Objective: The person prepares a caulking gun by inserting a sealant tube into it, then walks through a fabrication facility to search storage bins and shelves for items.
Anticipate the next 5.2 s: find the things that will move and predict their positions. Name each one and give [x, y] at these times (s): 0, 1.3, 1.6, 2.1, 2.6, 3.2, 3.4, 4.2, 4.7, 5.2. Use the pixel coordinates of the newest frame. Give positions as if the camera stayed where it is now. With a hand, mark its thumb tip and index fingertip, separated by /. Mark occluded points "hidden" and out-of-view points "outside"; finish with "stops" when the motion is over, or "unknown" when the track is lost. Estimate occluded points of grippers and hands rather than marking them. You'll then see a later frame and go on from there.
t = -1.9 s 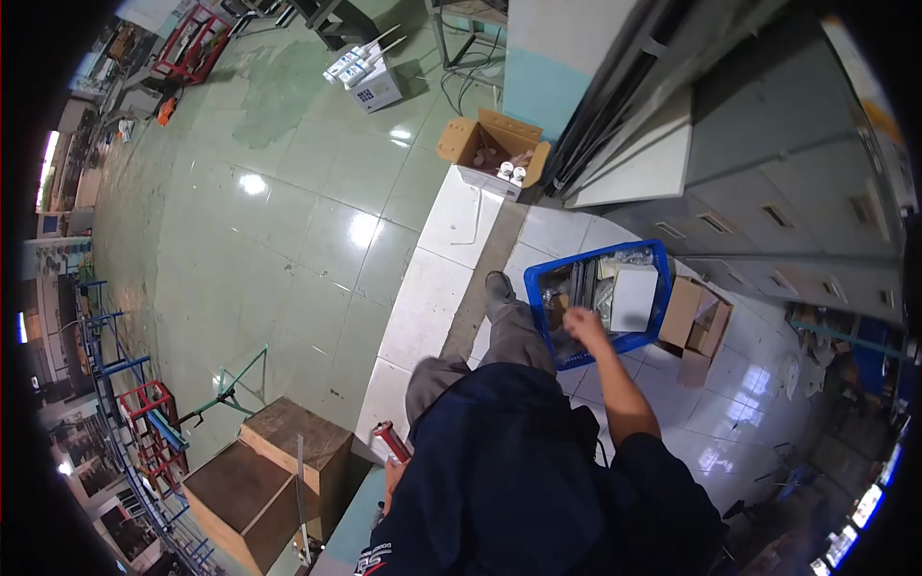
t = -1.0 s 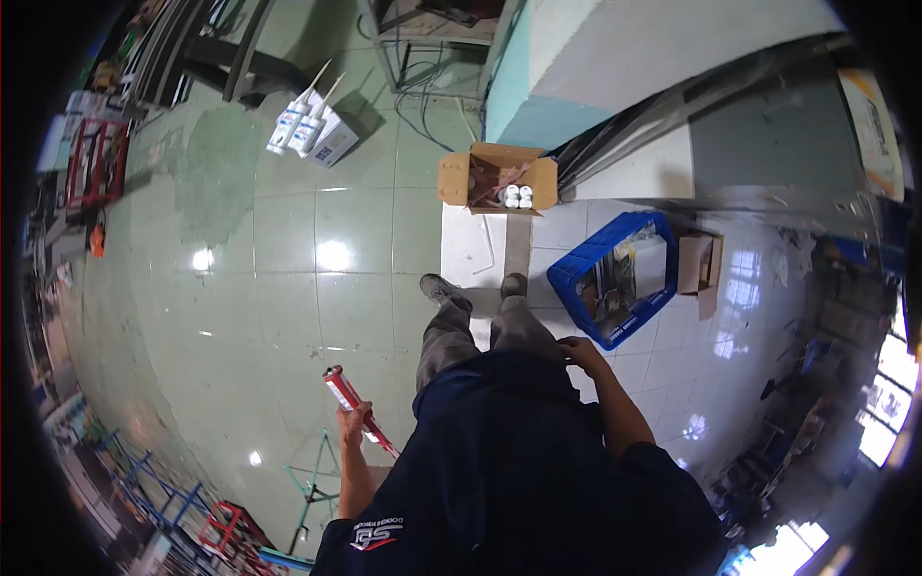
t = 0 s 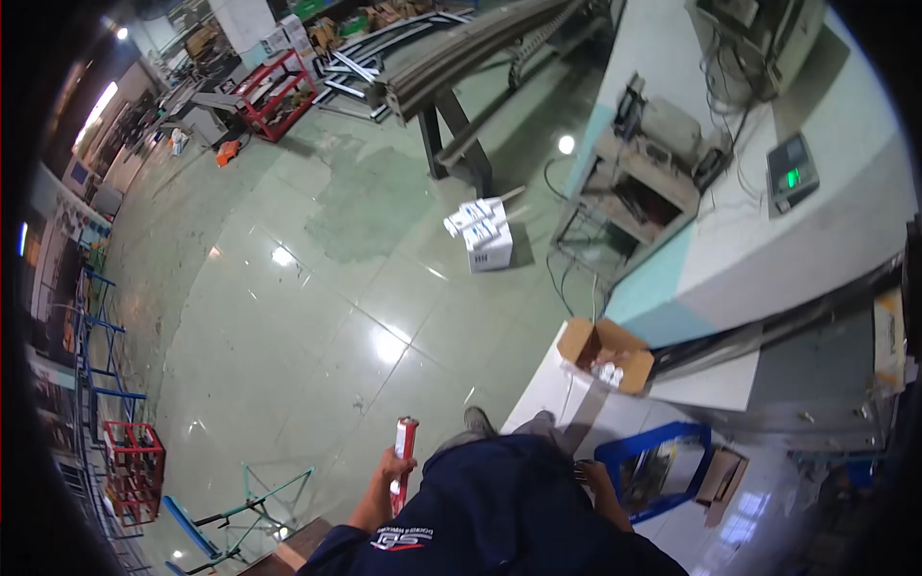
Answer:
red caulking gun with sealant tube: [403, 458] [313, 390] [262, 393] [203, 370] [179, 397] [147, 435] [153, 435] [135, 501] [137, 493] [131, 516]
left hand: [416, 462]/[409, 458] [322, 388]/[325, 395] [263, 383]/[268, 392] [203, 362]/[207, 372] [177, 388]/[182, 391] [145, 429]/[148, 432] [150, 429]/[153, 430] [134, 497]/[136, 500] [134, 488]/[136, 490] [130, 512]/[131, 513]
right hand: [578, 464]/[576, 462] [345, 235]/[349, 235] [337, 251]/[339, 254] [231, 246]/[233, 247] [159, 311]/[162, 309] [142, 343]/[143, 342] [120, 376]/[123, 375] [119, 417]/[122, 416] [103, 447]/[103, 444] [109, 457]/[110, 454]

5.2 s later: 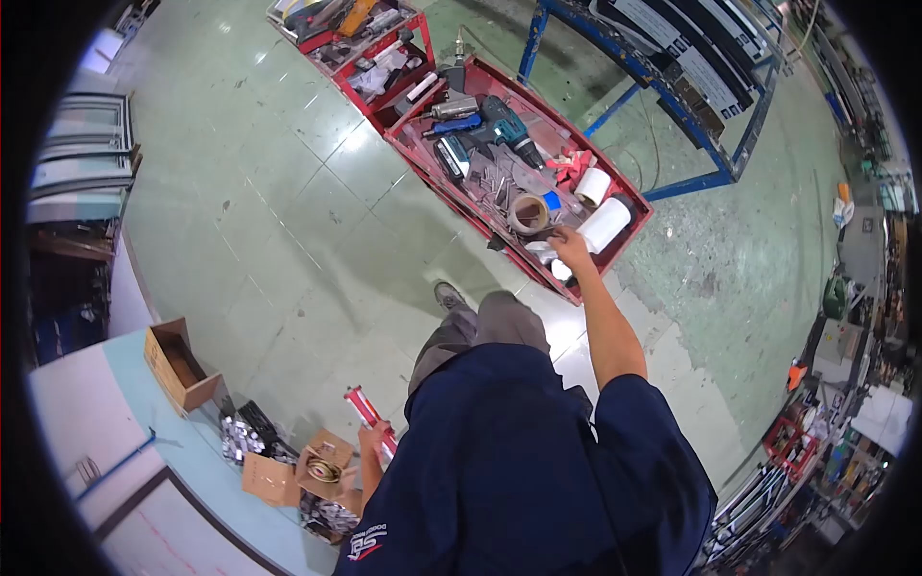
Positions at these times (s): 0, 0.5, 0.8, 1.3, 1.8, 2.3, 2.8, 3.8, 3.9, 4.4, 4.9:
red caulking gun with sealant tube: [372, 420] [325, 342] [329, 333] [291, 317] [251, 283] [302, 268] [316, 277] [456, 465] [461, 463] [456, 454] [400, 465]
left hand: [386, 422]/[383, 422] [335, 344]/[328, 339] [343, 334]/[338, 333] [305, 319]/[304, 324] [262, 286]/[260, 286] [311, 286]/[307, 288] [329, 288]/[326, 287] [462, 460]/[460, 463] [465, 458]/[466, 460] [452, 446]/[457, 448] [408, 458]/[408, 460]
right hand: [550, 238]/[555, 224] [476, 168]/[483, 148] [436, 152]/[435, 127] [462, 175]/[459, 158] [501, 146]/[516, 142] [610, 219]/[624, 228] [609, 218]/[624, 229] [441, 266]/[441, 264] [435, 277]/[437, 274] [347, 272]/[350, 269] [339, 274]/[344, 271]

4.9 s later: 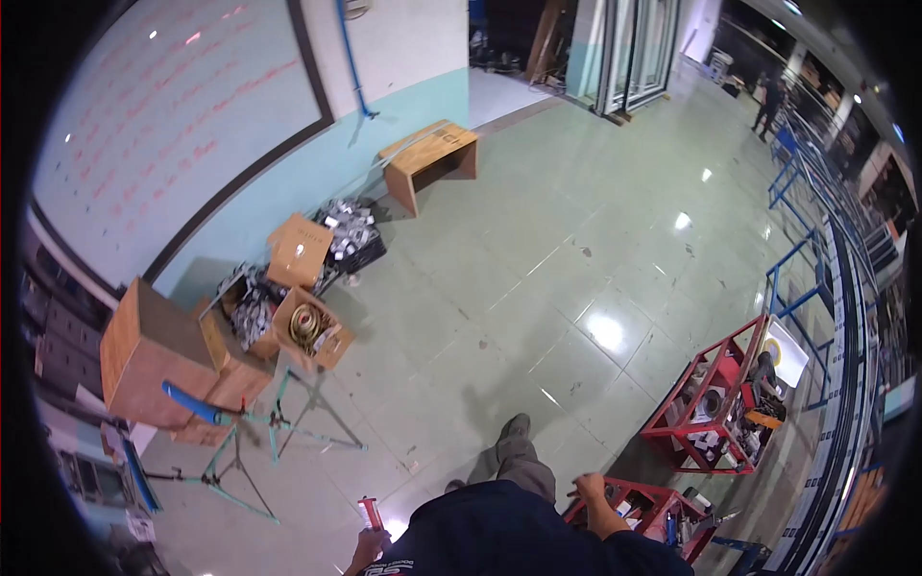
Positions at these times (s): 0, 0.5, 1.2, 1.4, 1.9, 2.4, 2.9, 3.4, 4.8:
red caulking gun with sealant tube: [376, 524] [450, 370] [486, 244] [506, 202] [510, 141] [499, 101] [471, 106] [446, 118] hidden
left hand: [388, 536]/[385, 534] [463, 371]/[455, 369] [497, 244]/[491, 244] [515, 204]/[508, 204] [516, 140]/[510, 142] [505, 100]/[497, 102] [467, 101]/[460, 109] [455, 117]/[450, 120] [417, 51]/[421, 53]
right hand: [577, 479]/[576, 480] [638, 365]/[633, 366] [633, 332]/[631, 334] [632, 269]/[630, 271] [618, 132]/[617, 135] [601, 134]/[601, 138] [574, 70]/[575, 72] [547, 74]/[550, 77] [470, 45]/[472, 47]

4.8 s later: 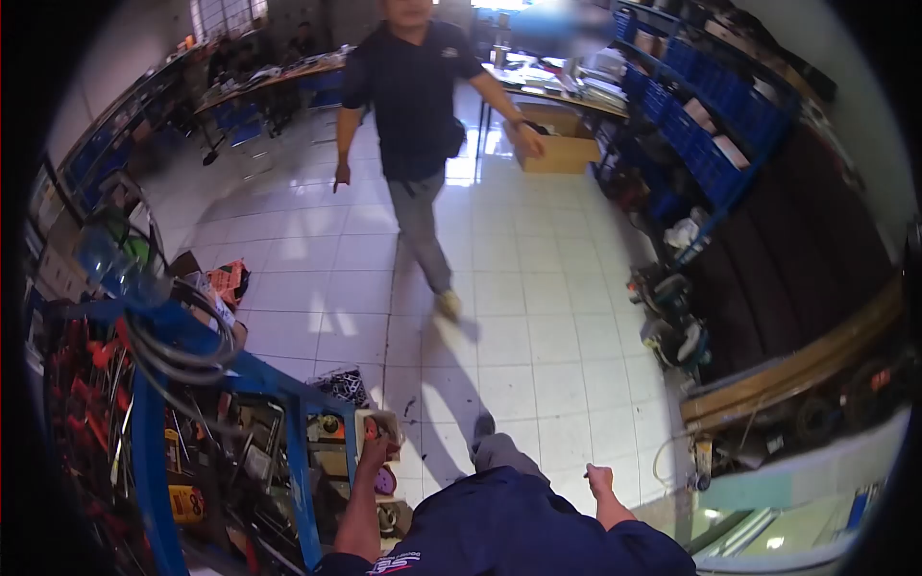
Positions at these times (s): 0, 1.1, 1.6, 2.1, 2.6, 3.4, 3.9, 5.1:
left hand: [387, 436]/[395, 446] [267, 237]/[278, 243] [275, 231]/[280, 237] [230, 199]/[240, 202] [210, 180]/[215, 185] [164, 185]/[168, 190] [157, 181]/[160, 185] [136, 184]/[138, 187]
right hand: [586, 467]/[584, 475] [423, 231]/[425, 236] [333, 152]/[334, 155] [306, 143]/[308, 146] [278, 136]/[279, 138] [222, 142]/[224, 143] [195, 143]/[196, 145] [157, 152]/[158, 153]

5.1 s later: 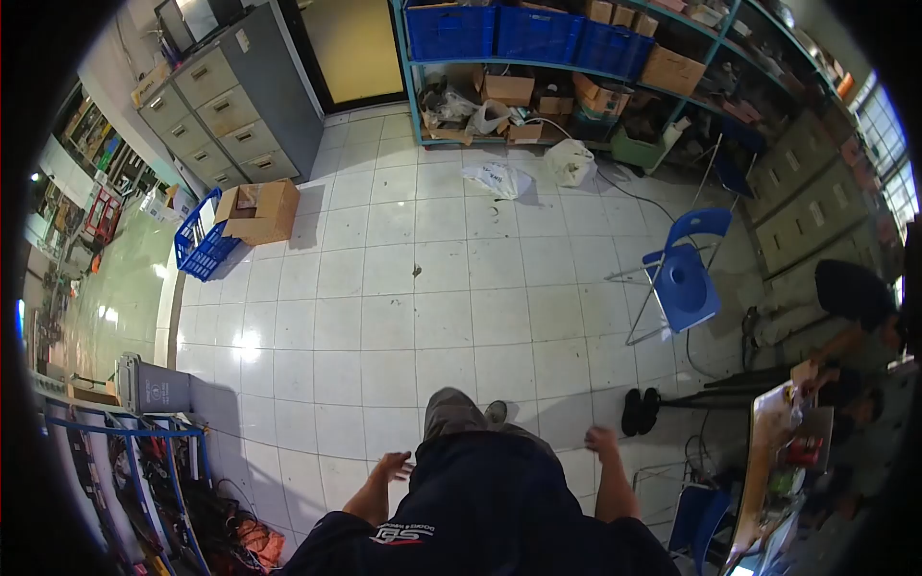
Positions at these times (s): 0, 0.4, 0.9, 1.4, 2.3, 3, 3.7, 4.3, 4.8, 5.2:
left hand: [410, 452]/[411, 457] [432, 339]/[433, 352] [508, 203]/[496, 217] [532, 154]/[515, 161] [548, 129]/[539, 139] [561, 172]/[547, 178] [562, 176]/[549, 182] [556, 169]/[543, 174] [546, 160]/[542, 165] [519, 136]/[521, 150]
right hand: [588, 433]/[587, 433] [578, 298]/[579, 298] [554, 203]/[560, 214] [566, 149]/[570, 163] [591, 134]/[592, 143] [525, 121]/[520, 118] [529, 112]/[528, 111] [536, 123]/[530, 121] [563, 95]/[561, 96] [541, 27]/[538, 25]

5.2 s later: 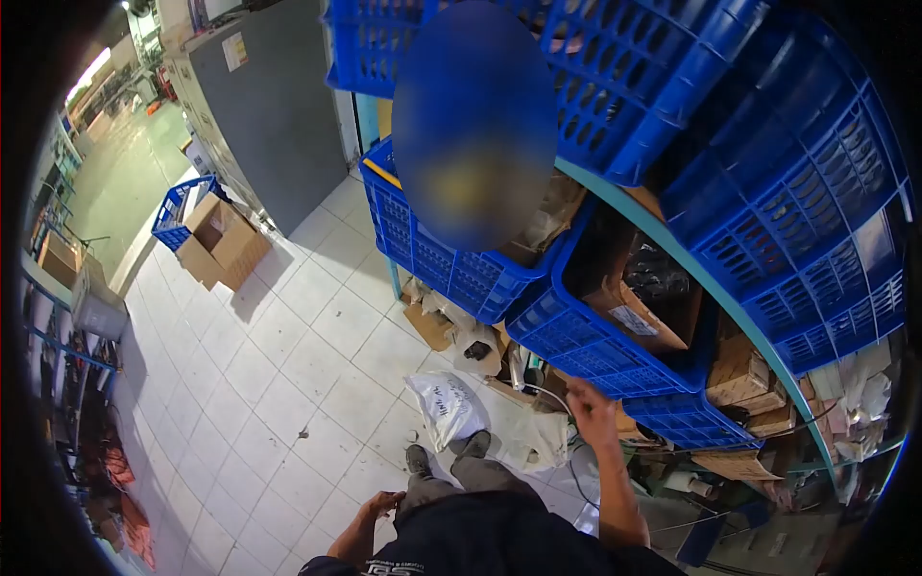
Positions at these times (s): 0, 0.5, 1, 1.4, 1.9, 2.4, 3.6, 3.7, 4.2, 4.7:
open cardboard box with label: [644, 292] [644, 292] [631, 305] [632, 301] [638, 296] [640, 301] [646, 289] [648, 292] hidden hidden
left hand: [404, 492]/[402, 497] [402, 420]/[401, 420] [397, 298]/[400, 291] [405, 364]/[409, 360] [357, 329]/[361, 331] [376, 353]/[382, 361] [336, 415]/[338, 425] [341, 410]/[338, 417] [321, 408]/[304, 395] [314, 399]/[299, 394]
right hand: [572, 401]/[574, 389] [592, 307]/[597, 307] [603, 295]/[604, 299] [598, 287]/[597, 292] [591, 287]/[593, 292] [586, 284]/[591, 292] [581, 287]/[587, 289] [586, 294]/[591, 295] [636, 321]/[654, 322] [650, 328]/[668, 322]

